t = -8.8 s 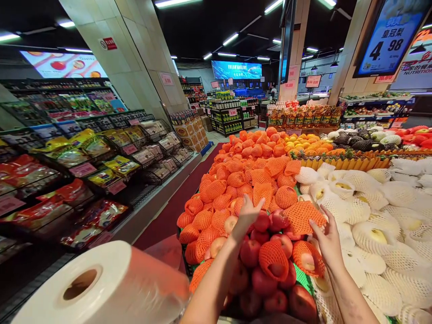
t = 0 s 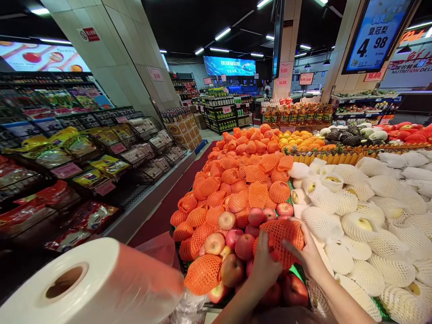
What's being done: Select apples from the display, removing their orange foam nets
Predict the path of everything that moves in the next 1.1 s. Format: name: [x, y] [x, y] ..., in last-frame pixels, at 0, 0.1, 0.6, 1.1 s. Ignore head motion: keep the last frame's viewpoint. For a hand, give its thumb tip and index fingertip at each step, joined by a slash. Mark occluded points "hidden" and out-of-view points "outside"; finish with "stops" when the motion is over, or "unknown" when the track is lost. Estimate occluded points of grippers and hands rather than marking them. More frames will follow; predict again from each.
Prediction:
apple in orange foam net: [281, 239] [291, 214] [272, 214] [274, 215]
left hand: [284, 253]/[276, 230] [269, 238]/[271, 222] [261, 225]/[254, 214] [265, 214]/[260, 216]
right hand: [287, 237]/[289, 219] [286, 217]/[294, 202] [271, 224]/[265, 206] [267, 231]/[265, 200]

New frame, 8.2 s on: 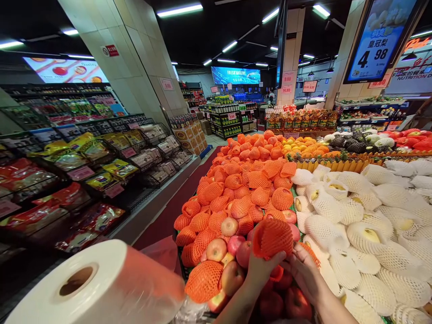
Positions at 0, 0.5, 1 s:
red apple with orange foam net: [272, 239] [272, 237] [252, 219]
left hand: [283, 251]/[270, 234] [281, 255]/[262, 221] [250, 229]/[249, 206]
right hand: [289, 251]/[282, 243] [292, 245]/[288, 243] [305, 231]/[306, 232]

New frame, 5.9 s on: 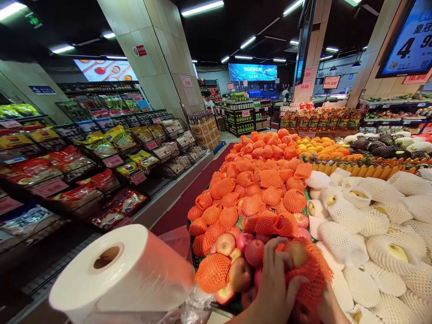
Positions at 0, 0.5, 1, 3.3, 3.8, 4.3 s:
yellowish apple in orange foam net: [302, 268] [304, 277] [305, 294] [296, 265] [274, 245] [259, 232]
left hand: [300, 277]/[292, 264] [288, 259]/[295, 255] [297, 285]/[301, 273] [295, 268]/[293, 244] [285, 284]/[282, 247] [267, 243]/[250, 217]

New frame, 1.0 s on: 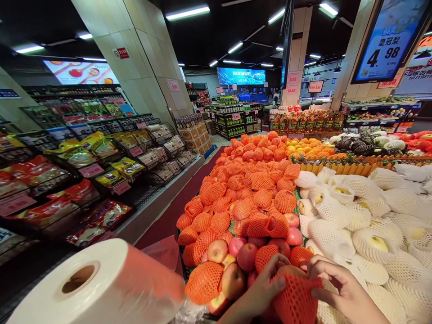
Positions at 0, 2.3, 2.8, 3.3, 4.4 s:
yellowish apple in orange foam net: [295, 293] [286, 265] [265, 248] [250, 235] hidden
left hand: [286, 285]/[291, 272] [284, 268]/[283, 244] [275, 285]/[272, 249] [258, 246]/[240, 221] [252, 238]/[242, 223]

